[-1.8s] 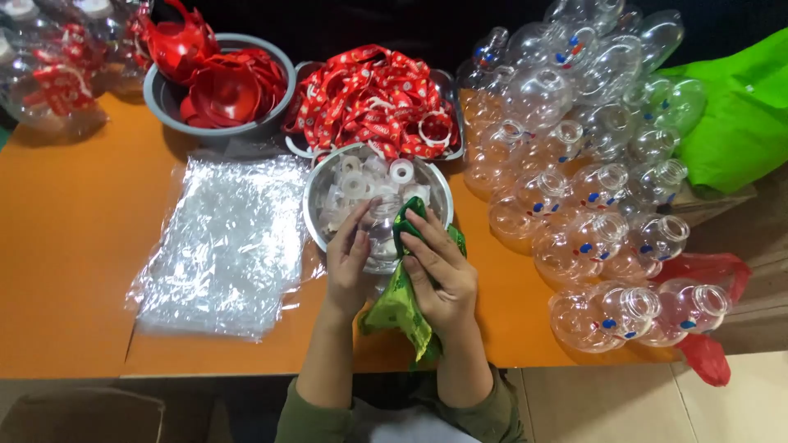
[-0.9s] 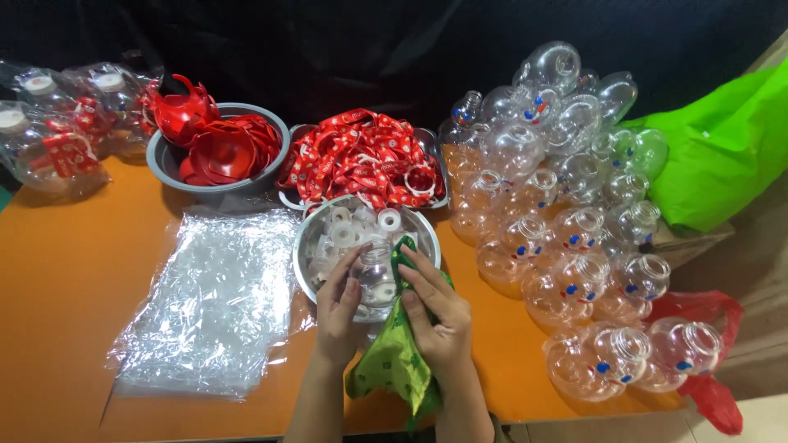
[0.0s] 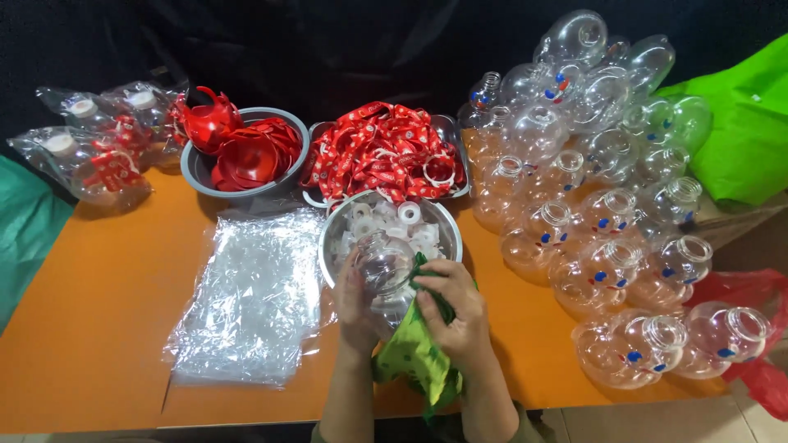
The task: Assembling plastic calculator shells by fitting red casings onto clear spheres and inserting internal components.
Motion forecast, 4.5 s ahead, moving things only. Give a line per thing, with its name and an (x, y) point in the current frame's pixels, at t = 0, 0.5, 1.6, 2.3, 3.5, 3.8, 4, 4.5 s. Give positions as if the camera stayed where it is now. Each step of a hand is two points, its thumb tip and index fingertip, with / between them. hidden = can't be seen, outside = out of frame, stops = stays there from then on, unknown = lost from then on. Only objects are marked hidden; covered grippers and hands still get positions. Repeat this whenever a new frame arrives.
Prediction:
clear double-sphere plastic bottle: (387, 278) (396, 280) (393, 292) (398, 288) (398, 282) (373, 271) (374, 275) (384, 288)
green cloth: (417, 345) (413, 343) (421, 349) (422, 354) (424, 345) (426, 303) (426, 303) (433, 343)
left hand: (351, 274)/(365, 242) (371, 270)/(384, 241) (357, 281)/(379, 247) (359, 270)/(377, 239) (360, 271)/(366, 240) (323, 274)/(333, 245) (319, 273)/(339, 243) (327, 284)/(347, 252)
right hand: (421, 291)/(415, 280) (415, 289)/(413, 271) (437, 288)/(431, 267) (434, 294)/(428, 280) (439, 291)/(426, 276) (404, 325)/(391, 312) (407, 320)/(398, 301) (418, 303)/(423, 272)

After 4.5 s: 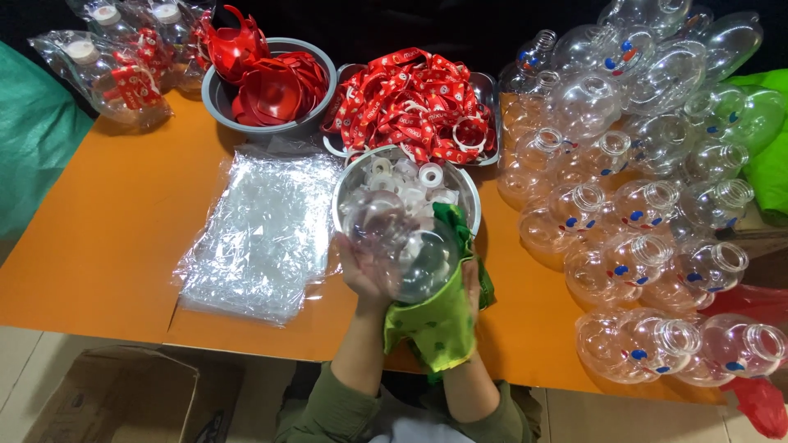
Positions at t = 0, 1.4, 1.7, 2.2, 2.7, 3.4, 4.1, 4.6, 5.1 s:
clear double-sphere plastic bottle: (399, 246) (362, 253) (366, 256) (372, 252) (375, 259) (410, 266) (385, 301) (382, 303) (370, 298)
green cloth: (441, 308) (456, 292) (464, 284) (472, 276) (476, 260) (484, 246) stops
left hand: (342, 234)/(367, 204) (303, 270)/(318, 234) (307, 267)/(319, 228) (324, 262)/(325, 226) (320, 264)/(321, 226) (377, 292)/(366, 234) (377, 324)/(363, 268) (382, 343)/(368, 264) (371, 348)/(360, 256)
right hand: (431, 267)/(441, 236) (438, 308)/(465, 280) (496, 253)/(490, 254) (439, 328)/(452, 289) (455, 293)/(458, 271) (394, 328)/(447, 252) (385, 349)/(399, 280) (392, 353)/(406, 272) (398, 346)/(406, 271)

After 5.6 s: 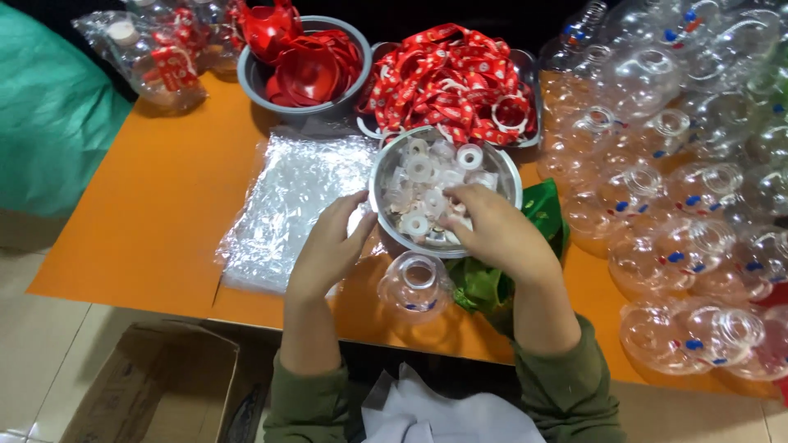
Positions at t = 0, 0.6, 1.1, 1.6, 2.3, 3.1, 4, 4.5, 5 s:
green cloth: (511, 265) (511, 265) (511, 265) (511, 265) (511, 265) (511, 265) (511, 265) (514, 237) (514, 255)
red plastic casing: (307, 74) (307, 74) (311, 92) (312, 87) (308, 132) (414, 190) (383, 272) (465, 283) (481, 265)
left hand: (376, 213)/(368, 191) (318, 110)/(296, 90) (329, 120)/(325, 111) (309, 94)/(303, 87) (270, 131)/(273, 121) (447, 259)/(373, 160) (382, 326)/(370, 230) (466, 321)/(464, 248) (493, 296)/(465, 236)
right hand: (446, 223)/(445, 194) (330, 127)/(316, 100) (320, 119)/(313, 96) (330, 98)/(332, 61) (347, 129)/(355, 109) (420, 228)/(430, 151) (478, 260)/(519, 232) (493, 263)/(496, 256) (535, 264)/(538, 260)

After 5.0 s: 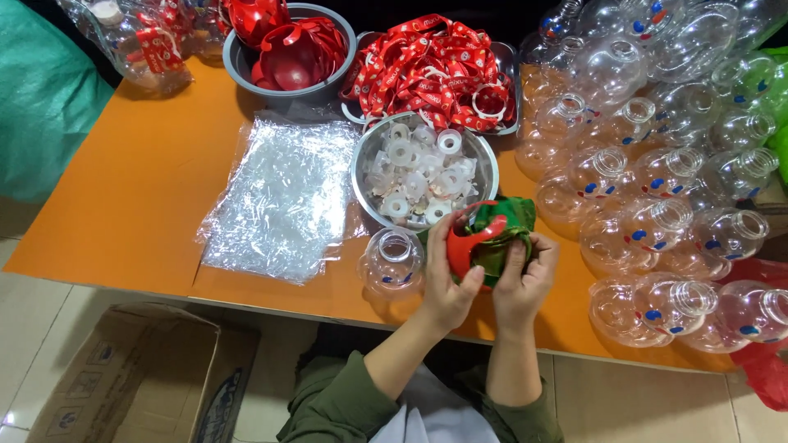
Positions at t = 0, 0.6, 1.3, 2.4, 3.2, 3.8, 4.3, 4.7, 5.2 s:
green cloth: (501, 234) (477, 234) (471, 271) (486, 252) (493, 244) (490, 243) (483, 245) (493, 243) (493, 238)
red plastic casing: (469, 246) (459, 237) (453, 222) (457, 219) (454, 213) (454, 211) (456, 207) (456, 210) (451, 204)
left hand: (480, 269)/(454, 212) (456, 260)/(446, 208) (450, 233)/(438, 193) (440, 223)/(449, 197) (438, 212)/(450, 190) (428, 205)/(454, 193) (440, 203)/(466, 194) (432, 207)/(451, 187) (423, 204)/(439, 184)
right hand: (522, 242)/(525, 238) (464, 240)/(465, 221) (477, 274)/(459, 244) (456, 243)/(445, 222) (467, 239)/(445, 215) (461, 247)/(436, 224) (476, 255)/(457, 229) (466, 259)/(441, 233) (461, 250)/(438, 229)

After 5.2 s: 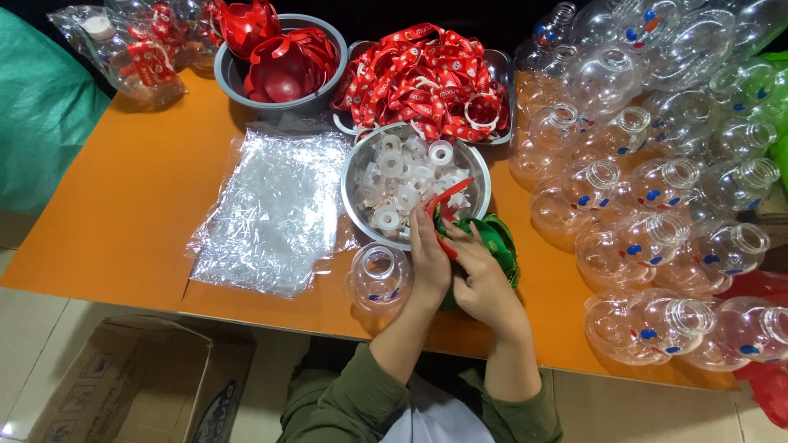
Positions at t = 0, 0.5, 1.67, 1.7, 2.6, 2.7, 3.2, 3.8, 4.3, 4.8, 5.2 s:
green cloth: (485, 252) (472, 246) (486, 255) (485, 255) (476, 250) (477, 248) (473, 256) (473, 271) (476, 257) stops
red plastic casing: (443, 217) (439, 207) (443, 226) (445, 227) (458, 244) (457, 244) (450, 235) (461, 230) (469, 231) (463, 224) (461, 220)
left hand: (414, 217)/(431, 196) (410, 213)/(428, 191) (414, 225)/(439, 202) (416, 226)/(441, 204) (426, 237)/(451, 213) (425, 237)/(449, 213) (421, 231)/(444, 206) (449, 232)/(455, 205) (466, 236)/(458, 205) (454, 231)/(454, 195) (434, 225)/(439, 187)
right hand: (454, 264)/(430, 243) (450, 250)/(447, 239) (457, 249)/(440, 240) (456, 247)/(441, 237) (480, 207)/(472, 201) (474, 211)/(473, 192) (451, 225)/(462, 227) (456, 237)/(455, 232) (475, 219)/(476, 224) (475, 239)/(463, 254) (463, 254)/(453, 236)

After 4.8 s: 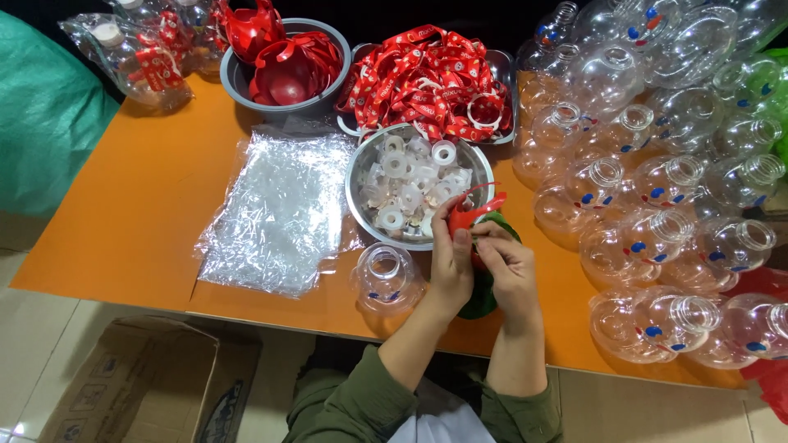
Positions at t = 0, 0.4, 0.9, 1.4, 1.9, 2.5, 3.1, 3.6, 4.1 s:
green cloth: (485, 265) (485, 261) (488, 260) (485, 248) (485, 250) (475, 253) (483, 273) (484, 252) (482, 259)
red plastic casing: (468, 224) (466, 220) (466, 211) (456, 203) (454, 203) (445, 216) (457, 233) (456, 219) (449, 191)
left hand: (460, 230)/(459, 195) (439, 225)/(444, 188) (484, 229)/(444, 208) (462, 217)/(449, 210) (453, 218)/(456, 211) (423, 214)/(449, 233) (452, 230)/(456, 251) (446, 226)/(467, 236) (429, 213)/(447, 211)
right hand: (480, 239)/(468, 254) (468, 253)/(458, 236) (506, 216)/(502, 205) (487, 221)/(491, 217) (479, 221)/(483, 221) (480, 213)/(470, 193) (488, 208)/(485, 223) (501, 199)/(533, 190) (456, 237)/(456, 214)

